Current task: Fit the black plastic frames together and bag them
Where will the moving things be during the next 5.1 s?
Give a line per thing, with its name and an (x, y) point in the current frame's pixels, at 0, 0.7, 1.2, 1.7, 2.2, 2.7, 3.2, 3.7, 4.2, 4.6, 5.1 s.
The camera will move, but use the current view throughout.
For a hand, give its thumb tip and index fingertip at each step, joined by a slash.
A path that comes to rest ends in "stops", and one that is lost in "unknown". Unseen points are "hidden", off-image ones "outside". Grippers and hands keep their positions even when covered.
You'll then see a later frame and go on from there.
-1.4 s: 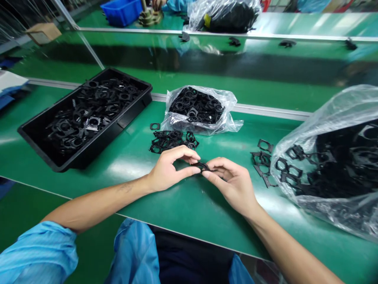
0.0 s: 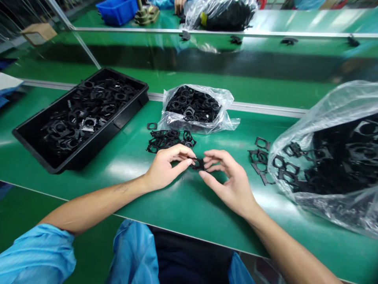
left hand: (193, 161)/(193, 158) (197, 167)/(196, 169) (198, 169)/(195, 168) (200, 169)/(195, 170) (200, 168)/(195, 168) (199, 169)/(196, 170) (198, 166)/(194, 168) (199, 167)/(193, 168) (198, 166)/(196, 165) (197, 165)/(196, 162) (198, 167)/(192, 162)
right hand: (201, 169)/(201, 158) (202, 169)/(200, 173) (199, 169)/(201, 174) (199, 170)/(208, 180) (198, 172)/(203, 175) (200, 174)/(205, 180) (199, 171)/(206, 179) (199, 172)/(203, 175) (198, 170)/(203, 177) (198, 170)/(205, 180) (197, 172)/(205, 180)

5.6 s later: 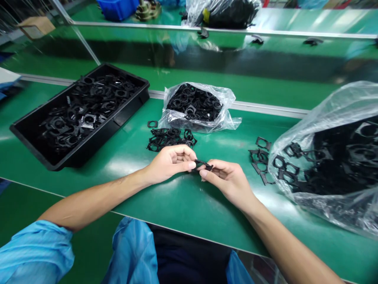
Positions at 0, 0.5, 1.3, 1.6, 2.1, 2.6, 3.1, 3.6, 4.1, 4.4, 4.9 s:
left hand: (200, 166)/(194, 161) (200, 166)/(192, 163) (200, 165)/(194, 161) (200, 165)/(193, 162) (200, 166)/(195, 162) (200, 169)/(201, 167) (201, 167)/(199, 165) (201, 165)/(198, 163) (200, 164)/(198, 161) (198, 164)/(199, 160) (199, 166)/(202, 162)
right hand: (198, 171)/(205, 179) (197, 171)/(204, 178) (197, 170)/(204, 179) (197, 171)/(204, 179) (198, 171)/(204, 178) (195, 175)/(200, 179) (201, 170)/(202, 173) (202, 166)/(204, 171) (201, 164)/(206, 176) (202, 164)/(199, 162) (205, 162)/(203, 160)

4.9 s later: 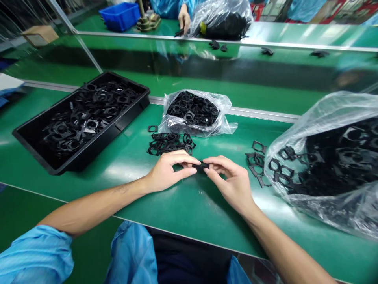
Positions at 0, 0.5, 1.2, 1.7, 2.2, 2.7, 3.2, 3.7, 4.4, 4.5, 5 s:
left hand: (198, 170)/(200, 165) (200, 168)/(190, 170) (199, 168)/(197, 172) (199, 167)/(192, 165) (199, 168)/(193, 164) (200, 172)/(196, 170) (200, 169)/(196, 168) stops
right hand: (203, 166)/(202, 163) (201, 166)/(207, 169) (200, 169)/(207, 185) (193, 175)/(198, 178) (198, 172)/(196, 174) (201, 169)/(200, 176) (200, 169)/(199, 175) (203, 170)/(200, 174) (205, 164)/(209, 174) (204, 166)/(207, 174) (202, 167)/(208, 179)

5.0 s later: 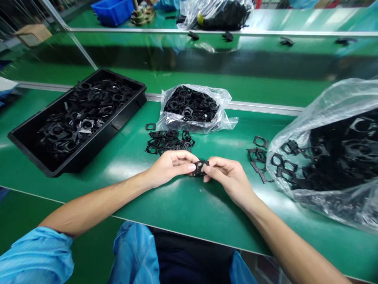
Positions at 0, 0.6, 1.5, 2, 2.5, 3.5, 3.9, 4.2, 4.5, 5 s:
black plastic frame: (200, 168) (198, 177) (198, 172) (200, 168) (197, 164) (198, 163) (201, 160) (197, 153) (99, 76) hidden
left hand: (199, 167)/(198, 165) (198, 175)/(196, 175) (199, 169)/(193, 170) (198, 166)/(193, 164) (196, 157)/(193, 159) (195, 156)/(193, 156) (193, 163)/(194, 150) (192, 161)/(193, 143) (101, 89)/(92, 72) (146, 134)/(150, 132)
right hand: (201, 165)/(208, 176) (199, 173)/(203, 175) (201, 170)/(205, 171) (202, 166)/(205, 165) (200, 167)/(201, 162) (207, 159)/(202, 163) (207, 163)/(208, 151) (209, 160)/(207, 150) (208, 159)/(206, 158) (205, 164)/(202, 165)

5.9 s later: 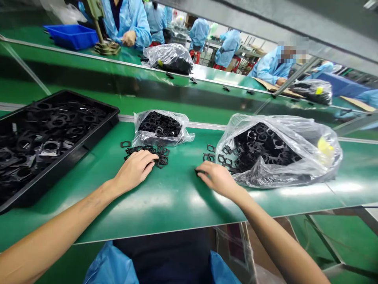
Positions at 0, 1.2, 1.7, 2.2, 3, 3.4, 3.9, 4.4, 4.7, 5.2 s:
black plastic frame: (198, 171) (172, 161) (173, 159) (171, 157) (169, 161) stops
left hand: (153, 160)/(158, 159) (167, 158)/(167, 161) (166, 157)/(164, 158) (164, 155)/(162, 155) (163, 160)/(162, 162) (163, 160)/(162, 163) (163, 161)/(161, 163) (166, 163)/(164, 165) (166, 163)/(164, 161) (166, 161)/(164, 157)
right hand: (201, 171)/(197, 170) (169, 171)/(168, 162) (176, 154)/(176, 162) (172, 158)/(173, 161) (170, 164)/(173, 164) (169, 165)/(173, 164) (169, 165)/(172, 165) (169, 163)/(169, 168) stops

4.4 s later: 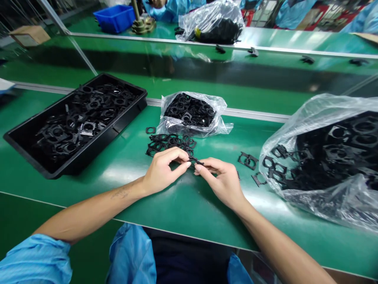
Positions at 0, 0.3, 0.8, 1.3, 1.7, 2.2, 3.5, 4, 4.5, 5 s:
left hand: (189, 162)/(187, 164) (189, 162)/(187, 159) (190, 159)/(188, 155) (191, 160)/(187, 159) (190, 160)/(188, 157) (190, 160)/(188, 158) (190, 161)/(187, 161) (191, 162)/(186, 162) (190, 162)/(189, 163) (188, 163)/(195, 165)
right hand: (194, 164)/(193, 168) (196, 164)/(194, 171) (195, 164)/(193, 171) (196, 165)/(193, 171) (196, 165)/(193, 171) (196, 165)/(194, 172) (196, 166)/(194, 172) (195, 167)/(193, 172) (197, 166)/(192, 170) (201, 158)/(201, 169)

